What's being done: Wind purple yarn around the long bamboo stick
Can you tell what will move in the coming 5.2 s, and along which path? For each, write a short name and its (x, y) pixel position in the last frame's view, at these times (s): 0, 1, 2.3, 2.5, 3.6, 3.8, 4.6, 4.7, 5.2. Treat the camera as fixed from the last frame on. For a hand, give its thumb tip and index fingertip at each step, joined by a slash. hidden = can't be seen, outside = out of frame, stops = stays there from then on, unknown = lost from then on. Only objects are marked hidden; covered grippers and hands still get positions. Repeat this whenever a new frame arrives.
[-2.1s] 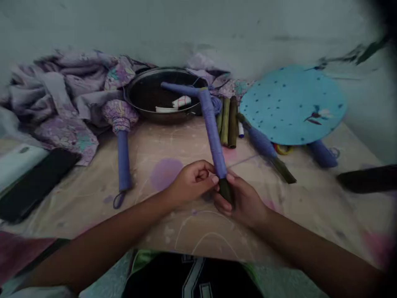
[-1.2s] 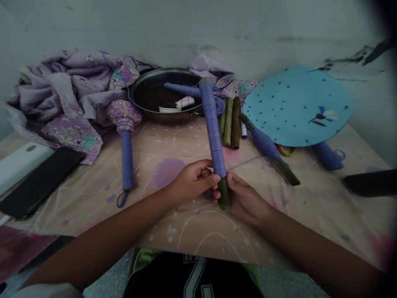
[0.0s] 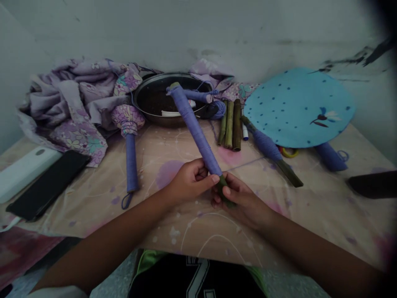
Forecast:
long bamboo stick wrapped in purple yarn: (202, 145) (222, 138) (217, 141) (216, 140) (216, 146) (215, 145) (217, 149) (217, 151) (219, 152)
left hand: (221, 177)/(213, 174) (218, 174)/(212, 176) (227, 185)/(225, 184) (228, 187)/(224, 185) (231, 187)/(228, 186) (227, 183)/(222, 183) (227, 187)/(219, 186) (227, 188)/(220, 186) (230, 188)/(227, 186)
right hand: (225, 189)/(218, 185) (225, 184)/(226, 175) (233, 184)/(225, 188) (234, 184)/(227, 191) (234, 182)/(228, 199) (230, 179)/(223, 190) (228, 185)/(225, 193) (229, 188)/(225, 192) (233, 185)/(225, 198)

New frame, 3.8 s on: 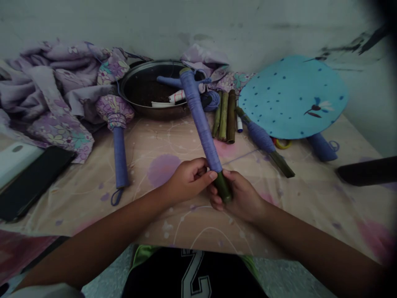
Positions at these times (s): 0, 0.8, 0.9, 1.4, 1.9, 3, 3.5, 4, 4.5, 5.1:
long bamboo stick wrapped in purple yarn: (207, 137) (209, 141) (210, 144) (211, 144) (209, 143) (203, 138) (210, 128) (211, 136) (212, 140) (217, 135)
left hand: (219, 175)/(214, 176) (219, 179)/(212, 179) (219, 181)/(212, 179) (222, 180)/(220, 179) (221, 176)/(216, 173) (216, 172)/(209, 168) (216, 175)/(215, 169) (217, 174)/(216, 167) stops
right hand: (222, 171)/(215, 183) (220, 178)/(217, 186) (221, 181)/(217, 185) (225, 178)/(218, 191) (223, 176)/(217, 181) (219, 177)/(214, 175) (221, 170)/(213, 179) (221, 171)/(214, 178) (223, 171)/(215, 177) (228, 166)/(218, 175)

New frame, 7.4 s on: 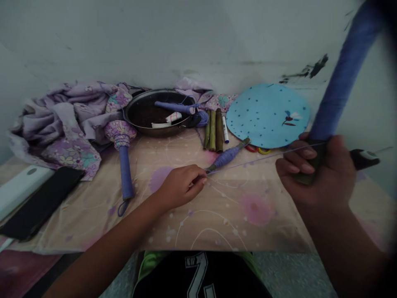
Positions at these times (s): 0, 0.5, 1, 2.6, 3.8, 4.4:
long bamboo stick wrapped in purple yarn: (335, 95) hidden hidden hidden (346, 145) (345, 144)
short stick with a bulging spool of purple yarn: (227, 156) (221, 174) (223, 200) (123, 246) (137, 184) (137, 184)
left hand: (204, 180)/(204, 180) (190, 166)/(192, 166) (181, 156)/(187, 159) (147, 202)/(149, 204) (144, 117)/(144, 118) (146, 177)/(142, 178)

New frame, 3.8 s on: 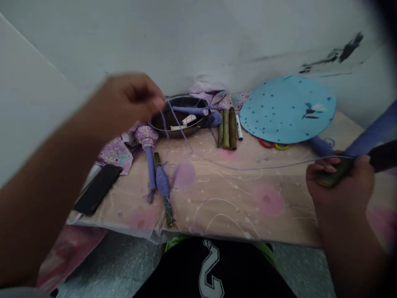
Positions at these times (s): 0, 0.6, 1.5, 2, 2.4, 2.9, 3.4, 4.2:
long bamboo stick wrapped in purple yarn: (375, 135) (373, 134) (372, 137) (370, 138) (363, 137) (364, 139) (368, 141) (364, 144)
short stick with a bulging spool of purple yarn: (163, 184) (163, 184) (163, 184) (163, 184) (163, 184) (163, 184) (163, 184) (164, 171)
left hand: (170, 121)/(169, 123) (169, 172)/(165, 172) (130, 113)/(128, 116) (162, 114)/(167, 104) (162, 160)/(163, 155) (167, 158)/(159, 161) (167, 158)/(159, 155) (163, 152)/(163, 153)
right hand: (367, 157)/(341, 155) (365, 159)/(339, 157) (362, 161)/(341, 158) (351, 162)/(337, 159) stops

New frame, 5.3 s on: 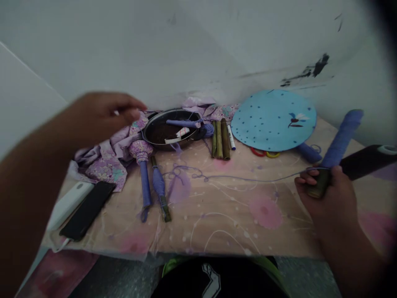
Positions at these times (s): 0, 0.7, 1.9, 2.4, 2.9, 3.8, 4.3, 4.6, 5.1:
long bamboo stick wrapped in purple yarn: (337, 149) (308, 157) (210, 152) (206, 151) (207, 149) (204, 153) (201, 151) (196, 151) (195, 151)
right hand: (330, 168)/(321, 169) (304, 176)/(298, 174) (224, 167)/(221, 166) (221, 171)/(219, 170) (222, 172)/(221, 171) (222, 172)/(222, 174) (221, 171)/(219, 174) (220, 173)/(219, 178) (222, 171)/(217, 179)

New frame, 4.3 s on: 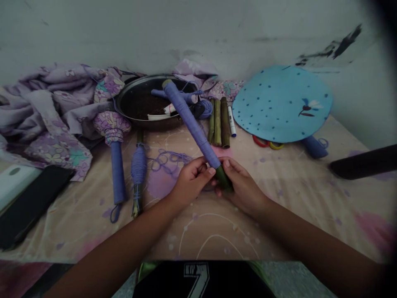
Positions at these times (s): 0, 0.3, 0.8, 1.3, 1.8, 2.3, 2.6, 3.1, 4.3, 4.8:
long bamboo stick wrapped in purple yarn: (197, 134) (190, 134) (188, 133) (187, 134) (181, 136) (179, 137) (179, 136) (195, 135) (198, 134) (199, 135)
left hand: (217, 170)/(218, 164) (216, 168)/(214, 166) (216, 170)/(214, 167) (213, 166)/(212, 164) (212, 164)/(208, 164) (212, 164)/(207, 165) (215, 168)/(212, 164) (214, 167)/(211, 169) (218, 174)/(216, 169) (218, 173)/(215, 171)
right hand: (222, 163)/(217, 166) (221, 166)/(217, 171) (223, 163)/(214, 173) (222, 164)/(217, 178) (220, 165)/(217, 172) (219, 168)/(216, 170) (224, 165)/(212, 174) (220, 167)/(213, 178) (220, 170)/(218, 177) (222, 174)/(218, 178)

